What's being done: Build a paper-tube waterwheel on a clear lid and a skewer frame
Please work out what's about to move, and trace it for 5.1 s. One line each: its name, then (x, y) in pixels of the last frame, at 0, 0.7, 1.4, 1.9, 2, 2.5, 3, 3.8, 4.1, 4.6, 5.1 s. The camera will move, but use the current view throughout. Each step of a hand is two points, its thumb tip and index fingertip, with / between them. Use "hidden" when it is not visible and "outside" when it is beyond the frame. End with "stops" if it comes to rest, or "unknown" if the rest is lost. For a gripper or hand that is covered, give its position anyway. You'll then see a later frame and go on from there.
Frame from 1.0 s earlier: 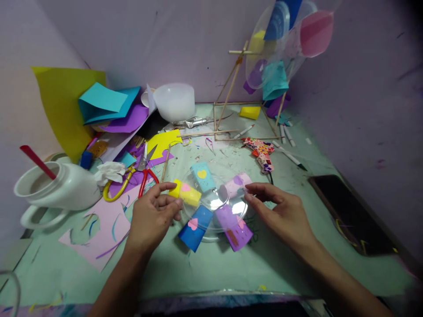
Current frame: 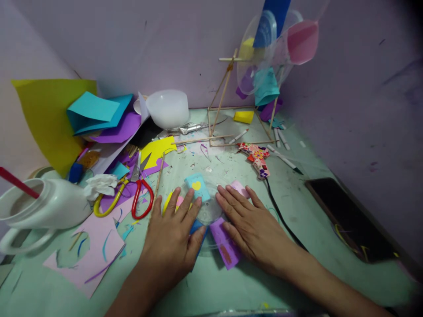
left hand: (201, 227)/(201, 200) (177, 220)/(180, 204) (193, 266)/(199, 251) (164, 209)/(165, 208) (173, 222)/(173, 210) (187, 262)/(192, 239) (189, 272)/(195, 240) (159, 205)/(159, 208) (173, 210)/(163, 193) (156, 205)/(154, 220) (180, 219)/(176, 233)
right hand: (221, 223)/(213, 197) (255, 237)/(241, 199) (237, 278)/(231, 246) (251, 230)/(250, 215) (244, 253)/(239, 227) (231, 268)/(225, 246) (233, 268)/(227, 245) (276, 189)/(274, 183) (276, 189)/(273, 183) (261, 199)/(262, 196) (241, 212)/(246, 210)

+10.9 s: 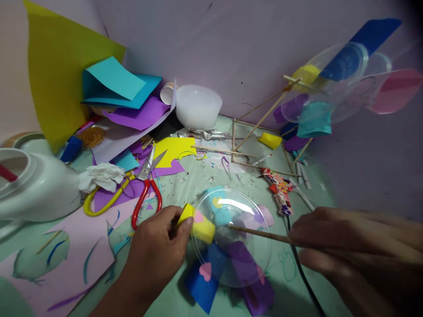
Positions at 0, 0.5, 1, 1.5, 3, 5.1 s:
clear-lid wheel with colored paper tubes: (228, 240) (230, 240) (227, 240) (229, 242) (252, 209) (265, 260)
wooden skewer axle: (291, 240) (303, 196) (321, 200) (329, 210) (305, 214) (315, 242)
left hand: (189, 218)/(184, 225) (191, 217)/(186, 224) (192, 219)/(182, 232) (192, 220)/(183, 230) (240, 195)/(235, 198) unknown
right hand: (310, 258)/(303, 251) (291, 188)/(292, 214) (298, 208)/(300, 223) (300, 214)/(293, 235) (348, 223)/(329, 218) (362, 231)/(312, 227)

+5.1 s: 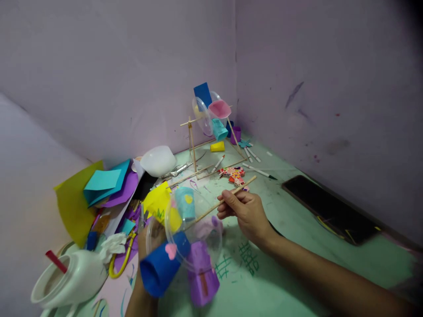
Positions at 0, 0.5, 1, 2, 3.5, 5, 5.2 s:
clear-lid wheel with colored paper tubes: (183, 233) (188, 237) (205, 254) (210, 248) (204, 244) stops
wooden skewer axle: (213, 209) (201, 200) (198, 215) (186, 223) (224, 221) (235, 219) (236, 221)
right hand: (221, 191)/(218, 201) (197, 184)/(203, 199) (192, 212)/(196, 222) (236, 206)/(231, 200) (217, 216)/(210, 201) (218, 211)/(220, 210) (216, 211)/(218, 210)

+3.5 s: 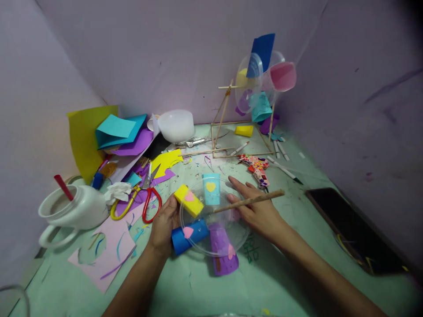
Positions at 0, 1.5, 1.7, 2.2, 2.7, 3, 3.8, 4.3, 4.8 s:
wooden skewer axle: (238, 204) (253, 207) (252, 209) (251, 204) (249, 213) (247, 215) (237, 199) (235, 206) (246, 225)
left hand: (178, 193)/(186, 188) (184, 212)/(180, 218) (184, 211)/(181, 217) (180, 207)/(180, 215) (184, 213)/(178, 218) (182, 213)/(177, 217) (184, 209)/(183, 211) (182, 207)/(181, 213) (178, 216)/(180, 214)
right hand: (231, 197)/(226, 180) (232, 193)/(233, 192) (231, 192)/(231, 192) (232, 192)/(233, 191) (229, 193)/(229, 194) (228, 194)/(228, 195) (231, 193)/(228, 192) (239, 213)/(237, 208) (236, 228)/(239, 229)

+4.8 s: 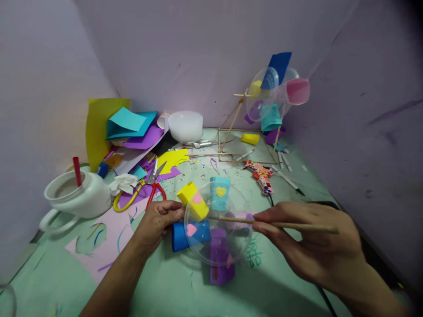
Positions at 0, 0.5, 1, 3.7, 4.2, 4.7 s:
clear-lid wheel with colored paper tubes: (215, 223) (213, 225) (216, 221) (204, 167) (200, 159) (197, 158)
wooden skewer axle: (264, 223) (252, 223) (249, 219) (220, 163) (218, 154) (214, 154)
left hand: (187, 212)/(188, 211) (187, 214)/(186, 212) (188, 213)/(186, 210) (175, 159)/(167, 151) (168, 147)/(159, 167) (169, 153)/(166, 157)
right hand: (254, 225)/(257, 226) (245, 227)/(243, 231) (243, 223)/(247, 227) (251, 163)/(247, 170) (253, 138)/(258, 171) (247, 143)/(251, 164)

